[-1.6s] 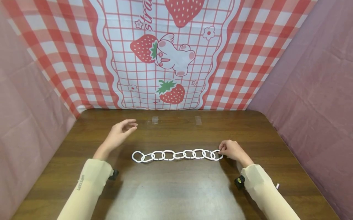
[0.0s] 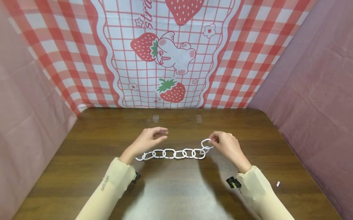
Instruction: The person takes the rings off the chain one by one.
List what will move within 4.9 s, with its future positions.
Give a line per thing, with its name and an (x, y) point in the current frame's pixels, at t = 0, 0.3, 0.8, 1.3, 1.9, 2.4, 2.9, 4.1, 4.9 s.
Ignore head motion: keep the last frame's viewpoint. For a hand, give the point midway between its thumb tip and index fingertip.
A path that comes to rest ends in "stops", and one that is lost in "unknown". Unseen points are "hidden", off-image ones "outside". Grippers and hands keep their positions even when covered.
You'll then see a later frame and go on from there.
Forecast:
white plastic ring chain: (168, 154) (168, 154) (169, 154) (173, 156) (177, 157) stops
white plastic ring: (207, 144) (206, 143) (204, 143) (201, 143) (198, 143) (195, 141) (195, 140) (194, 142) (193, 143)
white plastic ring: (205, 150) (204, 149) (202, 149) (198, 149) (194, 149) (191, 147) (191, 147) (189, 145) (187, 145)
white plastic ring: (199, 154) (199, 154) (199, 154) (195, 155) (193, 155) (190, 154) (190, 154) (188, 153) (186, 152)
left hand: (171, 134) (176, 136) (182, 137) (190, 141) (194, 146) (195, 149) (193, 148) (189, 147) (188, 147)
right hand: (212, 140) (211, 139) (209, 139) (207, 140) (205, 139) (202, 138) (203, 138) (202, 144) (201, 146)

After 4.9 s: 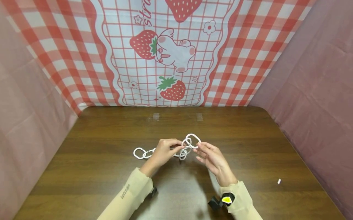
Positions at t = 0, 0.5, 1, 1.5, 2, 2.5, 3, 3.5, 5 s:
white plastic ring: (193, 141) (194, 141) (194, 141) (195, 140) (197, 139) (207, 134) (207, 137) (207, 144) (207, 150)
right hand: (201, 144) (202, 144) (201, 144) (203, 144) (206, 143) (214, 137) (215, 139) (215, 142) (216, 149)

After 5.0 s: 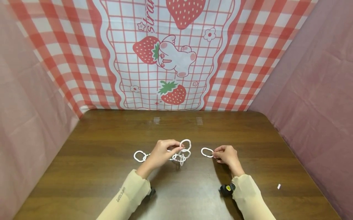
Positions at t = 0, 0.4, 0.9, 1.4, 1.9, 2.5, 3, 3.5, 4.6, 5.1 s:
white plastic ring chain: (176, 156) (177, 157) (176, 156) (176, 158) (176, 159) (177, 159) (175, 157) (171, 160) (169, 160) (168, 159)
white plastic ring: (185, 154) (185, 155) (185, 154) (184, 157) (183, 157) (183, 157) (182, 154) (182, 152) (181, 146) (180, 145)
right hand: (216, 153) (210, 147) (197, 144) (193, 142) (191, 144) (193, 143) (195, 141) (198, 139) (194, 143) (193, 144)

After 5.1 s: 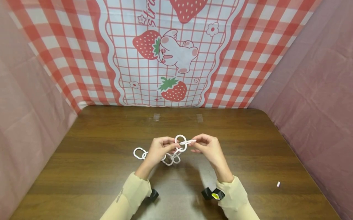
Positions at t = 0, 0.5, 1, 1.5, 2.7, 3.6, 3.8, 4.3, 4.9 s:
white plastic ring chain: (169, 158) (168, 157) (168, 157) (168, 158) (161, 151) stops
white plastic ring: (188, 142) (188, 142) (190, 137) (191, 136) (201, 135) (195, 143) (195, 145) (194, 148) (193, 148)
white plastic ring: (181, 143) (180, 143) (179, 142) (179, 142) (163, 132) stops
left hand: (182, 143) (180, 143) (179, 142) (179, 143) (164, 133) stops
right hand: (195, 142) (194, 141) (197, 138) (199, 137) (208, 134) (203, 142) (202, 143) (202, 145) (202, 148)

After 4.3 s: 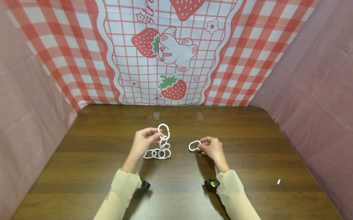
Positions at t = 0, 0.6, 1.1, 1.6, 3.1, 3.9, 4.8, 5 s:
white plastic ring chain: (162, 150) (162, 150) (162, 151) (164, 151) (167, 158) stops
white plastic ring: (164, 132) (164, 132) (166, 133) (168, 134) (179, 145) (181, 151) stops
left hand: (165, 133) (165, 133) (166, 134) (168, 134) (178, 144) (182, 149) stops
right hand: (202, 144) (202, 146) (204, 143) (202, 139) (192, 140) (189, 144) stops

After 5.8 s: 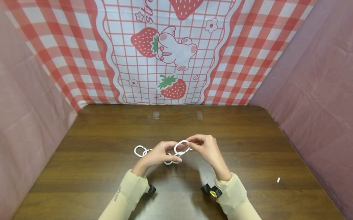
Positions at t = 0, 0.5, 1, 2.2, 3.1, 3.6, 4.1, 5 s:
white plastic ring: (182, 147) (185, 142) (189, 137) (190, 135) (189, 135) (186, 135) (185, 136) (182, 136)
left hand: (187, 154) (186, 155) (184, 149) (178, 141) (177, 139) (178, 140) stops
right hand: (190, 142) (193, 138) (197, 133) (200, 132) (197, 134) (196, 136) (193, 137) (191, 139)

